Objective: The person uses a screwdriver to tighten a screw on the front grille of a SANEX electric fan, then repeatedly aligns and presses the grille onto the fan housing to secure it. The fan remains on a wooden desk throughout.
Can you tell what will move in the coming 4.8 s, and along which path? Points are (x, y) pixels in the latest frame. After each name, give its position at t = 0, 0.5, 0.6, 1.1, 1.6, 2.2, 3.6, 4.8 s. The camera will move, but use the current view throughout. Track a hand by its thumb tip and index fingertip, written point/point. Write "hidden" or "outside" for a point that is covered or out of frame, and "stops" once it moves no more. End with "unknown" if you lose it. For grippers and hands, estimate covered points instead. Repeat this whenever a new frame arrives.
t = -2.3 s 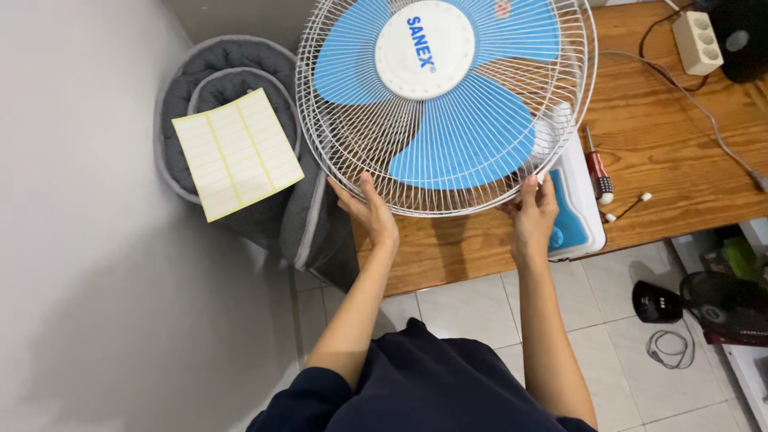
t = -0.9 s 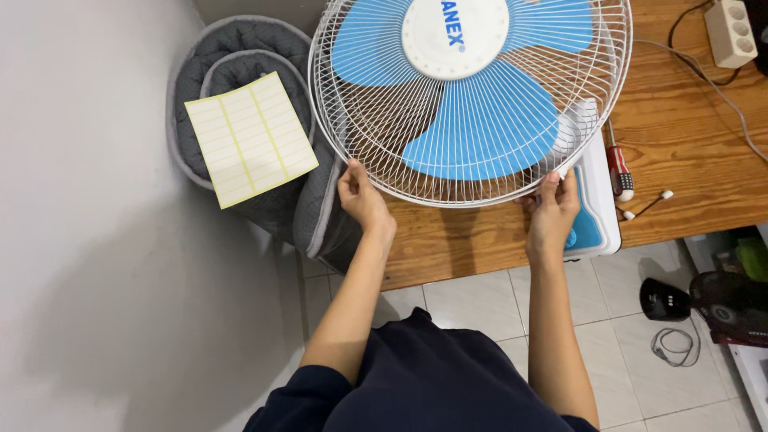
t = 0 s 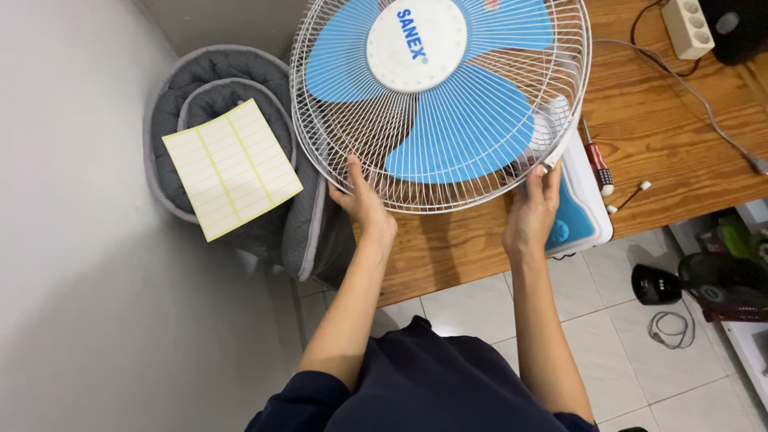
white plastic grille retaining ring: (559, 151) (554, 165) (553, 166) (553, 164) (551, 164) (553, 165) (526, 178) (529, 199)
left hand: (352, 158)/(330, 171) (353, 160)/(327, 169) (351, 161)/(326, 167) (349, 159)/(326, 162) (346, 163)/(323, 160) (351, 159)/(324, 162) (337, 145)/(302, 153) (345, 146)/(303, 156)
right hand: (538, 165)/(554, 142) (531, 179)/(545, 160) (529, 181)/(543, 161) (529, 179)/(540, 158) (533, 179)/(542, 158) (531, 178)/(545, 156) (505, 191)/(518, 180) (501, 201)/(516, 192)

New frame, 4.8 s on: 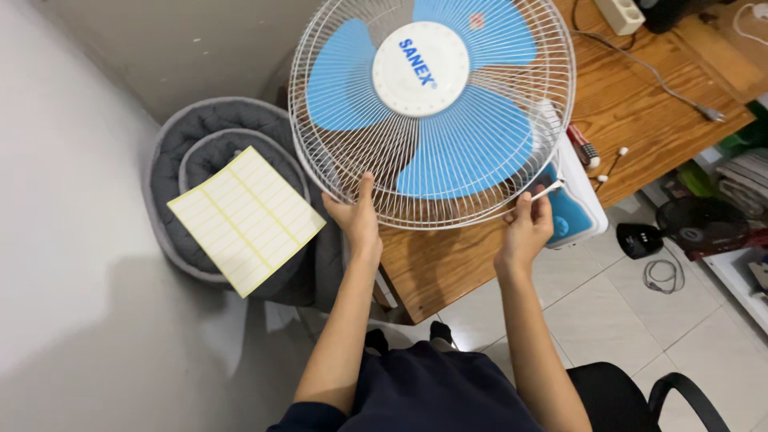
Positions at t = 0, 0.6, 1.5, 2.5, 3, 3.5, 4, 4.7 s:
SANEX fan with white wire grille: (422, 77) (423, 89) (418, 87) (426, 86) (421, 74) (421, 73) (433, 68) (433, 62)
white plastic grille retaining ring: (552, 187) (532, 78) (565, 110) (572, 126) (569, 137) stops
left hand: (369, 175)/(323, 193) (368, 182)/(316, 179) (348, 188)/(314, 195) (344, 208)/(326, 200) (340, 202)/(322, 193) (336, 170)/(326, 182) (348, 154)/(323, 166) (356, 155)/(316, 161)
right hand: (527, 195)/(536, 183) (494, 139)/(510, 99) (533, 156)/(534, 148) (534, 172)/(555, 139) (540, 166)/(555, 147) (547, 143)/(542, 144) (539, 142)/(540, 142) (538, 144)/(540, 141)

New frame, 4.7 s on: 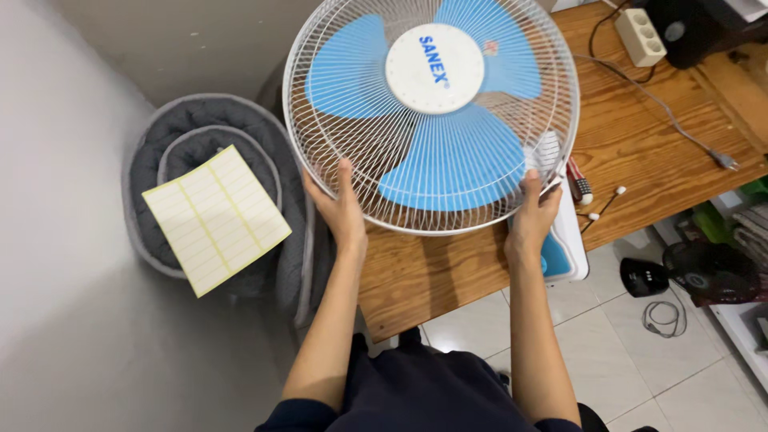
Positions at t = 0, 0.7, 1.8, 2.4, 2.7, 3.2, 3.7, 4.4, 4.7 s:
white plastic grille retaining ring: (563, 169) (566, 163) (567, 160) (567, 156) (566, 154) (569, 146) (572, 151) (573, 155) (571, 158)
left hand: (345, 162)/(306, 162) (340, 159)/(298, 156) (336, 161)/(301, 157) (334, 159)/(298, 154) (335, 159)/(298, 155) (329, 156)/(304, 156) (317, 151)/(304, 152) stops
right hand: (534, 172)/(539, 168) (535, 171)/(553, 163) (540, 166)/(554, 163) (535, 166)/(555, 147) (534, 162)/(558, 138) (535, 161)/(566, 133) (538, 163)/(558, 137) (540, 167)/(558, 151) (557, 166)/(563, 161)

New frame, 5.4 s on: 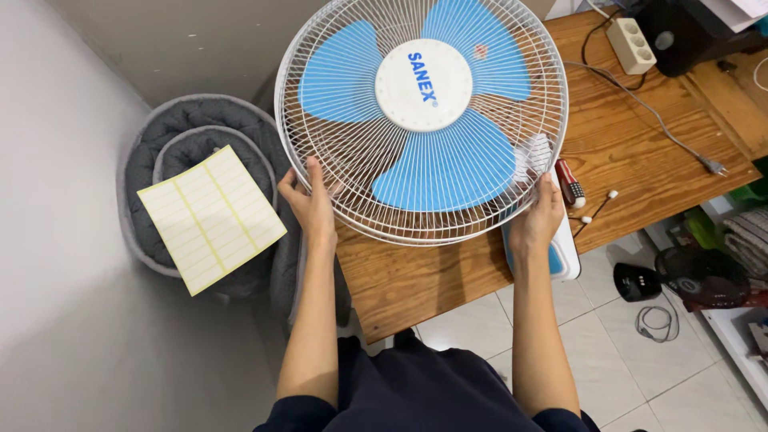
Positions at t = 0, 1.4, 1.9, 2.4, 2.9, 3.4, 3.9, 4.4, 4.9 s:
SANEX fan with white wire grille: (424, 92) (431, 83) (427, 83) (429, 80) (435, 84) (434, 83) (433, 77) (425, 74) (424, 75)
white plastic grille retaining ring: (553, 166) (553, 163) (540, 179) (538, 190) (536, 194) (549, 188) (548, 181) (547, 175) (543, 175)
left hand: (311, 164)/(299, 168) (295, 161)/(303, 158) (295, 160)/(303, 157) (297, 160)/(307, 156) (300, 162)/(310, 159) (299, 168)/(315, 164) (301, 169)/(316, 165) (296, 170)/(314, 167) (301, 166)/(312, 167)
right hand: (548, 177)/(539, 176) (549, 178)/(567, 170) (539, 203)/(531, 188) (513, 218)/(543, 206) (503, 222)/(527, 209) (510, 215)/(556, 194) (516, 214)/(539, 199) (516, 205)/(546, 188) (509, 205)/(539, 193)

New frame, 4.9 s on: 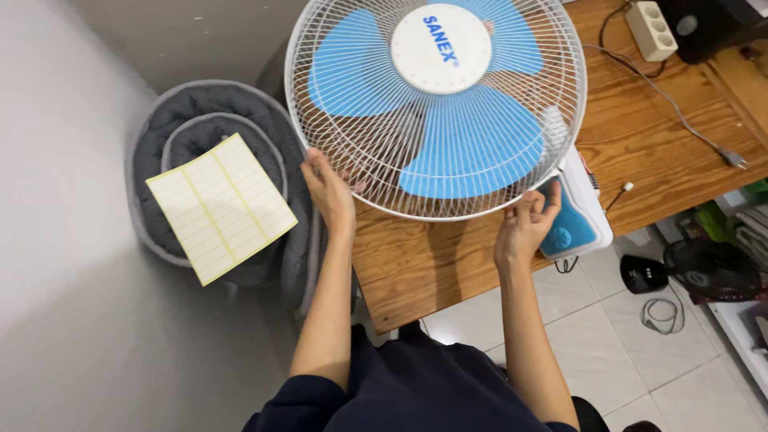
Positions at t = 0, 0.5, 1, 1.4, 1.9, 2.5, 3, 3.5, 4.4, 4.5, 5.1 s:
SANEX fan with white wire grille: (440, 58) (444, 55) (446, 57) (446, 58) (447, 54) (448, 57) (453, 48) (447, 58) (451, 63) (450, 67) (444, 80)
white plastic grille retaining ring: (563, 162) (558, 160) (559, 167) (559, 169) (556, 169) (555, 165) (559, 158) (552, 149) outside outside outside
left hand: (314, 153)/(324, 154) (320, 151)/(333, 160) (320, 158)/(330, 160) (321, 162)/(334, 166) (310, 164)/(327, 158) (288, 104)/(305, 107) (293, 103)/(320, 101) (284, 106)/(316, 99) (288, 103)/(308, 110) (286, 105)/(303, 115) (277, 105)/(303, 114)
right hand: (526, 193)/(556, 181) (523, 209)/(518, 200) (495, 212)/(524, 213) (446, 214)/(474, 211) (432, 205)/(454, 192) (432, 205)/(447, 195) (364, 239)/(363, 232) (322, 105)/(314, 84) outside outside outside/(317, 7)

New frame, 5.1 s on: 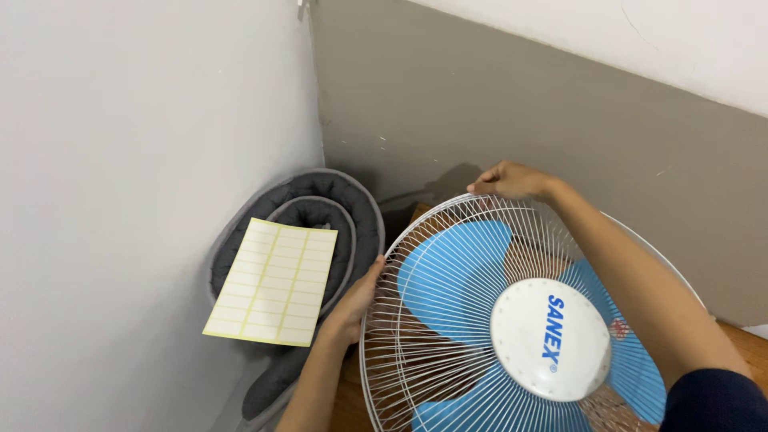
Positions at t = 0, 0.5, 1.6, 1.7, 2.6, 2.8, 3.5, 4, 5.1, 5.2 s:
SANEX fan with white wire grille: (550, 342) (549, 342) (549, 340) (548, 338) (540, 354) (539, 356) (537, 360) (536, 362) (532, 353) (531, 352)
white plastic grille retaining ring: (658, 256) (662, 262) (520, 191) (532, 191) (554, 206) (562, 210) (562, 214) (562, 216) (610, 232) (612, 235)
left hand: (379, 258)/(398, 270) (379, 257)/(387, 268) (384, 258)/(393, 263) (385, 257)/(397, 266) (538, 186)/(497, 194) (553, 199)/(506, 211) (548, 206)/(501, 221) (552, 208)/(501, 225) (553, 205)/(511, 222) (553, 206)/(512, 223)
right hand: (468, 191)/(472, 198) (474, 191)/(481, 193) (560, 180)/(566, 190) (584, 183)/(592, 195) (586, 212)/(593, 229) (584, 211)/(588, 229) (585, 216)/(581, 231) (582, 221)/(578, 235) (674, 277)/(666, 277) (681, 280)/(661, 282)

